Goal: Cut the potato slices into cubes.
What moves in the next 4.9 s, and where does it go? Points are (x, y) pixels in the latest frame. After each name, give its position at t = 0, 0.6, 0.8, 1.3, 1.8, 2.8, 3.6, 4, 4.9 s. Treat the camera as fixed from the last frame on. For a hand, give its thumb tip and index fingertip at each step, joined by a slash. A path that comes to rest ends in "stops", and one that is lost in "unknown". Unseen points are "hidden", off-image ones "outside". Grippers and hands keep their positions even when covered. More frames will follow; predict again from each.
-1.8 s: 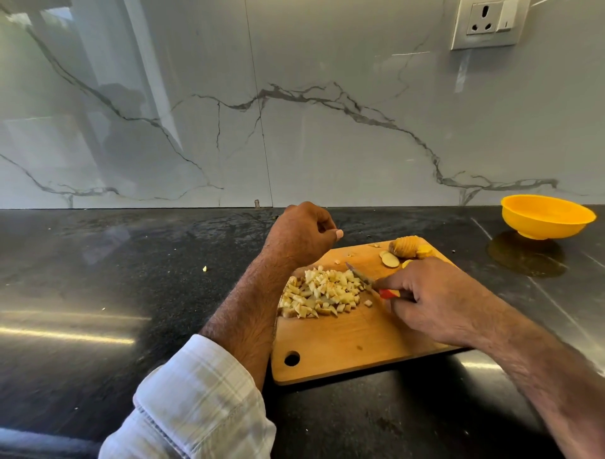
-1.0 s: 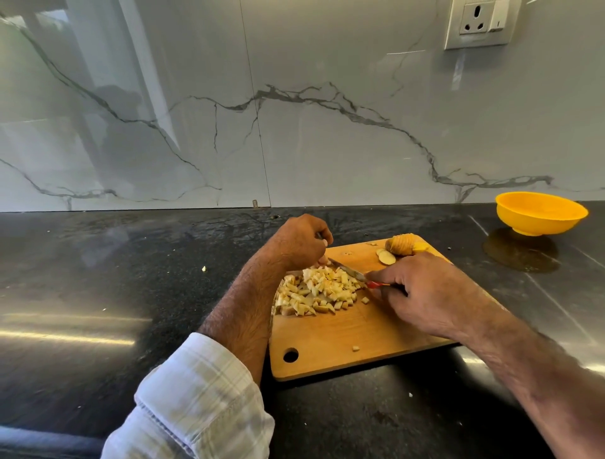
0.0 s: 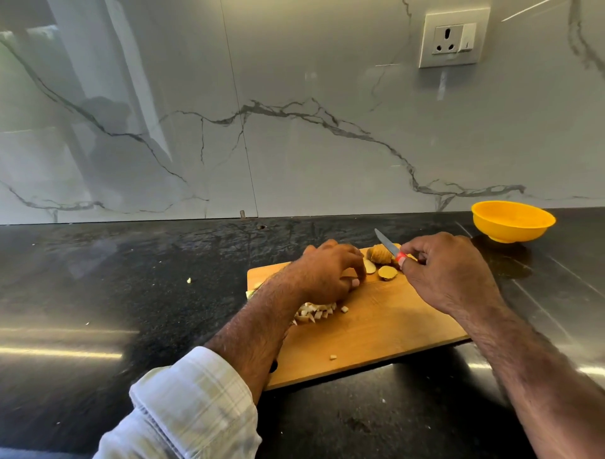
small knife with red handle: (399, 256) (397, 257) (382, 265) (372, 287) (367, 286) (362, 294) (354, 293) (358, 286) (378, 278)
round potato slice: (369, 267) (352, 271) (347, 272) (343, 275) stops
left hand: (357, 279)/(364, 274) (355, 270)/(364, 256) (343, 266)/(350, 263) (343, 273)/(341, 268) (342, 271)/(344, 267) (336, 275)/(339, 272) (332, 276)/(337, 274) (331, 276)/(335, 276) (336, 270)/(349, 257)
right hand: (397, 253)/(399, 245) (397, 252)/(397, 246) (384, 264)/(380, 255) (369, 295)/(365, 272) (366, 295)/(352, 272) (360, 303)/(356, 293) (353, 300)/(356, 302) (359, 291)/(349, 284) (376, 284)/(366, 270)

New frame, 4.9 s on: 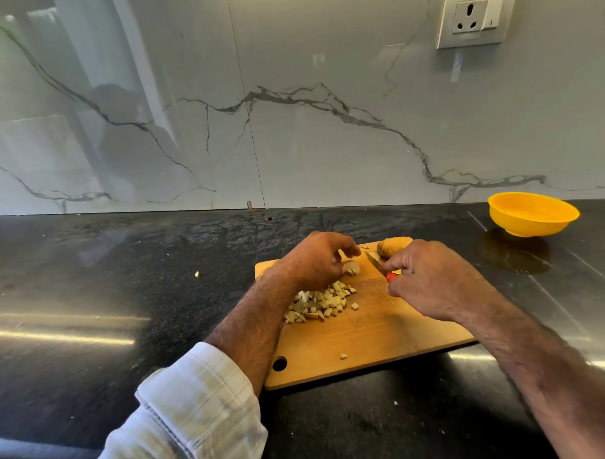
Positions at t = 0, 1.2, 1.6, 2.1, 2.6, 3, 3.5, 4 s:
small knife with red handle: (389, 275) (373, 294) (374, 280) (369, 296) (370, 288) (371, 298) (371, 296) (366, 296)
left hand: (346, 265)/(359, 252) (354, 272)/(357, 268) (348, 272)/(352, 269) (349, 272)/(351, 272) (342, 271)/(345, 272) (344, 274)/(347, 274) (328, 244)/(332, 247) (318, 242)/(326, 241)
right hand: (388, 282)/(378, 267) (370, 305)/(364, 285) (373, 287)/(368, 282) (368, 305)/(357, 284) (367, 291)/(359, 279) (370, 299)/(363, 286) (373, 301)/(375, 301) (366, 304)/(349, 289)

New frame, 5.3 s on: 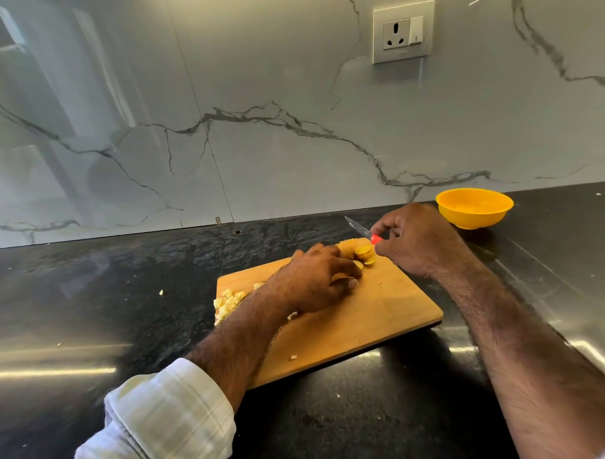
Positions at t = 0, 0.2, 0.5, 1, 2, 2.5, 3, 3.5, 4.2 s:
small knife with red handle: (374, 238) (370, 241) (354, 254) (361, 268) (342, 286) (336, 287) (331, 295) (328, 285) (326, 296)
round potato slice: (357, 265) (356, 266) (319, 254) (299, 249) (314, 279) stops
left hand: (354, 282)/(360, 272) (353, 282)/(354, 272) (316, 261)/(315, 255) (295, 248)/(300, 241) (310, 277)/(314, 273) (306, 276)/(313, 272) stops
right hand: (370, 239)/(370, 232) (367, 242)/(366, 235) (354, 260)/(348, 245) (363, 276)/(355, 265) (340, 295)/(327, 274) (331, 292)/(318, 274) (329, 300)/(320, 294) (324, 294)/(317, 282) (327, 297)/(317, 292)

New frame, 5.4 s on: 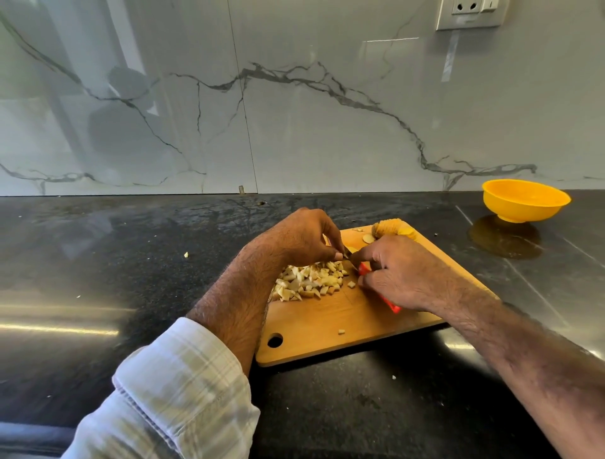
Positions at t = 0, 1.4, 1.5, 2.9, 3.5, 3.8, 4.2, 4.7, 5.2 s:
small knife with red handle: (363, 269) (388, 270) (387, 271) (374, 272) (372, 260) (370, 270) (364, 274) (367, 266) (362, 273)
right hand: (361, 272)/(349, 260) (384, 276)/(371, 251) (383, 278)/(369, 251) (376, 274)/(372, 282) (370, 263)/(361, 259) (372, 271)/(364, 277) (366, 274)/(362, 279) (366, 268)/(352, 266) (359, 272)/(351, 267)

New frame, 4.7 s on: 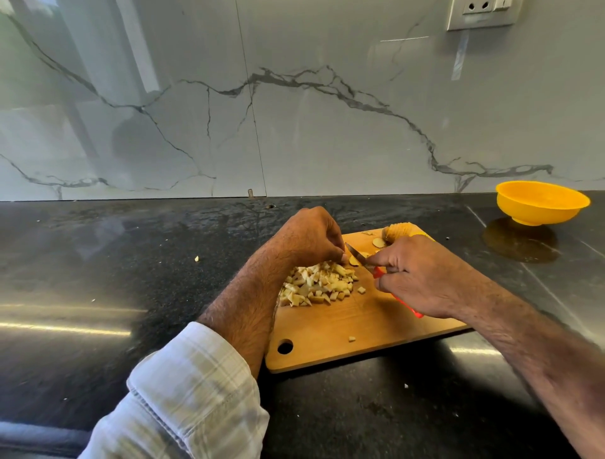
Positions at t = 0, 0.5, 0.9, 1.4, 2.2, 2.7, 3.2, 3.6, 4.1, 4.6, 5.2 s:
small knife with red handle: (377, 272) (372, 279) (396, 267) (396, 263) (388, 272) (403, 256) (443, 228) (448, 224) (449, 222) (426, 242) (458, 255)
left hand: (346, 255)/(342, 252) (347, 255)/(344, 253) (336, 226)/(333, 229) (324, 228)/(326, 229) (326, 221)/(327, 223) (327, 217)/(327, 219) (367, 248)/(372, 249) (389, 257)/(393, 250) (404, 266)/(406, 258) (379, 261)/(378, 259) (367, 249)/(364, 248)
right hand: (377, 274)/(363, 271) (369, 277)/(361, 272) (393, 270)/(379, 253) (394, 268)/(377, 253) (389, 276)/(372, 265) (405, 259)/(393, 254) (441, 227)/(440, 226) (448, 223)/(447, 221) (451, 220)/(447, 216) (428, 241)/(421, 234) (466, 257)/(462, 257)

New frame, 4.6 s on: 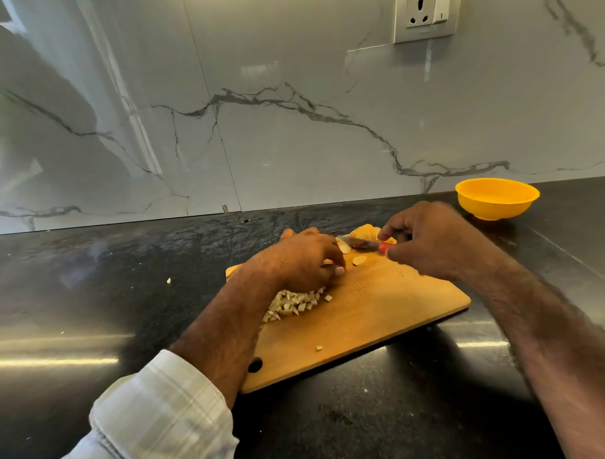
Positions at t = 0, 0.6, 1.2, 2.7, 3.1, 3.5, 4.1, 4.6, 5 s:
small knife with red handle: (383, 247) (413, 257) (385, 276) (356, 288) (365, 266) (381, 270) (367, 273) (361, 288) (365, 264)
small potato slice: (359, 260) (359, 260) (336, 268) (333, 272) (333, 271) (335, 272) stops
left hand: (344, 268)/(344, 266) (332, 257)/(330, 256) (334, 265)/(338, 259) (331, 267)/(331, 266) (327, 266)/(327, 264) (337, 269)/(343, 259) (336, 264)/(332, 261) (337, 265)/(337, 263) (327, 259)/(327, 258)
right hand: (384, 246)/(378, 239) (420, 258)/(415, 259) (384, 281)/(372, 269) (351, 291)/(343, 277) (361, 271)/(346, 253) (375, 274)/(362, 258) (364, 274)/(349, 261) (357, 290)/(343, 275) (359, 269)/(346, 248)

